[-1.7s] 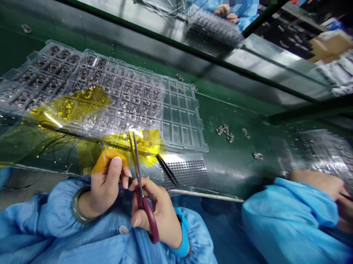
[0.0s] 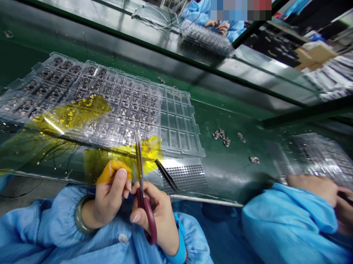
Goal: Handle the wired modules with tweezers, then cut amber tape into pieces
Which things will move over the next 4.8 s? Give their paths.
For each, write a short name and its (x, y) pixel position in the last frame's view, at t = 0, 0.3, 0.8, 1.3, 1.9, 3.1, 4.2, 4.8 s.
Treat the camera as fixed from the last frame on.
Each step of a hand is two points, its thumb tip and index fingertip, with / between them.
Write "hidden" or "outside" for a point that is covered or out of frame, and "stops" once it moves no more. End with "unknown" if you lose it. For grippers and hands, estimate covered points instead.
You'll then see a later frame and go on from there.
maroon-handled scissors: (141, 189) (141, 188) (141, 189) (143, 189) (144, 189) (136, 196) (139, 193) (141, 192)
amber tape sheet: (121, 158) (122, 158) (123, 159) (123, 158) (124, 159) hidden (130, 156) (130, 156)
left hand: (123, 167)/(128, 185) (123, 167)/(128, 186) (115, 168)/(127, 177) (117, 167)/(125, 183) (117, 168)/(125, 183) unknown
right hand: (124, 225)/(128, 196) (124, 224)/(128, 196) (123, 223)/(129, 197) (127, 220)/(131, 195) (134, 222)/(130, 194) (129, 240)/(124, 196) (130, 227)/(126, 194) (130, 222)/(130, 196)

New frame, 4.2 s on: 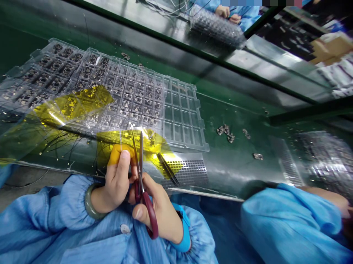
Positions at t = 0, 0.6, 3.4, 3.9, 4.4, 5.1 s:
maroon-handled scissors: (141, 186) (143, 185) (144, 175) (147, 177) (150, 194) (142, 188)
amber tape sheet: (132, 149) (133, 149) (136, 155) (137, 156) (140, 154) (142, 156)
left hand: (124, 151)/(131, 163) (125, 149)/(134, 163) (127, 161)/(138, 159) (103, 160)/(121, 159) (116, 145)/(119, 150) (121, 149)/(123, 153)
right hand: (133, 218)/(128, 186) (133, 213)/(132, 189) (126, 204)/(130, 182) (137, 202)/(133, 183) (147, 233)/(133, 187) (133, 225)/(128, 186)

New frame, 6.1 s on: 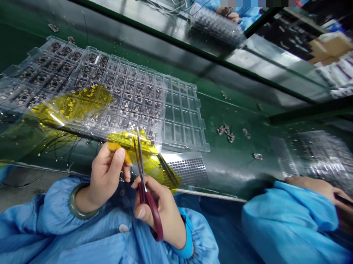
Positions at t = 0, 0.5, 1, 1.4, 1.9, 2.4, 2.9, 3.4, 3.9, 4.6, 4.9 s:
maroon-handled scissors: (144, 185) (144, 184) (143, 183) (143, 182) (146, 180) (146, 179) (145, 194) (144, 191) (144, 187) stops
amber tape sheet: (142, 155) (144, 156) (144, 157) (144, 157) (146, 160) (146, 160) (145, 160) (149, 162) stops
left hand: (122, 148)/(124, 156) (123, 149)/(122, 156) (123, 151)/(123, 162) (125, 151)/(125, 161) (128, 155)/(126, 164) (128, 157)/(127, 166) (117, 146)/(124, 156) (127, 152)/(130, 158) stops
right hand: (136, 215)/(133, 191) (129, 213)/(133, 193) (130, 210)/(133, 190) (127, 210)/(131, 190) (129, 208)/(132, 190) (132, 205)/(131, 187) (141, 245)/(129, 189) (134, 230)/(130, 188) (135, 221)/(132, 186) (133, 224)/(132, 187) (132, 221)/(131, 186)

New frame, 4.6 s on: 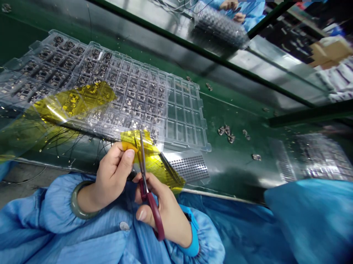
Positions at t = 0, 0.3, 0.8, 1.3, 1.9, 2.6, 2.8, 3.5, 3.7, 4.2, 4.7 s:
maroon-handled scissors: (146, 185) (146, 185) (146, 185) (145, 184) (146, 183) (145, 181) (146, 180) (148, 177) (148, 176) (150, 174) (153, 173)
left hand: (130, 150)/(132, 155) (131, 150)/(132, 156) (130, 150)/(132, 156) (130, 149)/(133, 142) (130, 152)/(131, 139) (131, 155)/(131, 137) (134, 157)/(135, 137) (137, 158)/(141, 140) (137, 159)/(142, 142) (137, 157)/(140, 151) (136, 163)/(133, 173)
right hand: (137, 222)/(133, 185) (136, 219)/(133, 184) (136, 221)/(133, 186) (134, 218)/(134, 187) (128, 214)/(134, 189) (129, 211)/(133, 189) (134, 211)/(134, 189) (131, 208)/(135, 185) (131, 205)/(136, 185) (137, 207)/(137, 183) (144, 202)/(139, 182)

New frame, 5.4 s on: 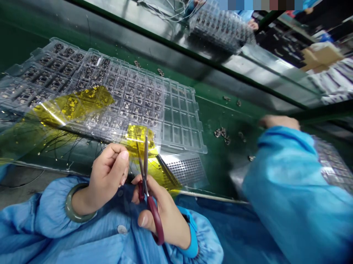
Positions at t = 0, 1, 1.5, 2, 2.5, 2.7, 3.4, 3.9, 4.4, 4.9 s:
maroon-handled scissors: (146, 188) (161, 209) (141, 189) (139, 186) (139, 187) (139, 186) (137, 187) (139, 185) (140, 186) (139, 189)
amber tape sheet: (149, 160) (144, 161) (146, 162) (146, 164) stops
left hand: (126, 151)/(126, 159) (120, 144)/(119, 146) (125, 152)/(125, 159) (125, 156)/(127, 162) (127, 157)/(127, 163) (127, 156)/(127, 162) (128, 156)/(129, 163) (128, 155)/(128, 163) (127, 156)/(127, 164) (125, 151)/(125, 160)
right hand: (139, 226)/(132, 184) outside/(148, 219) (135, 228)/(127, 192) (128, 224)/(124, 187) (129, 219)/(125, 186) (128, 218)/(126, 186) (127, 221)/(126, 189) (127, 219)/(127, 187) (121, 221)/(128, 193) (120, 224)/(128, 196)

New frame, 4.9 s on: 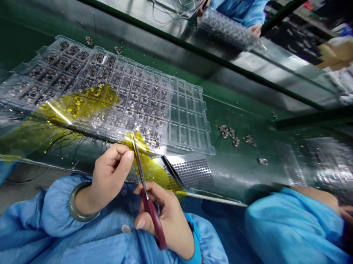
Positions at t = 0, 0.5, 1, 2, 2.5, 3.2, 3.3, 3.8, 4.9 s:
maroon-handled scissors: (145, 191) (146, 190) (143, 193) (143, 193) (145, 192) (144, 187) (144, 187) (151, 207) hidden
left hand: (131, 152)/(131, 161) (133, 156)/(132, 165) (127, 148)/(124, 158) (126, 153)/(127, 162) (128, 156)/(128, 165) (132, 157)/(130, 169) (132, 157)/(130, 169) (117, 148)/(119, 158) unknown
right hand: (126, 227)/(133, 197) (135, 228)/(133, 197) (129, 233)/(134, 200) (133, 234)/(133, 201) (135, 230)/(133, 199) (137, 230)/(131, 197) (137, 231)/(131, 198) outside/(139, 213) unknown

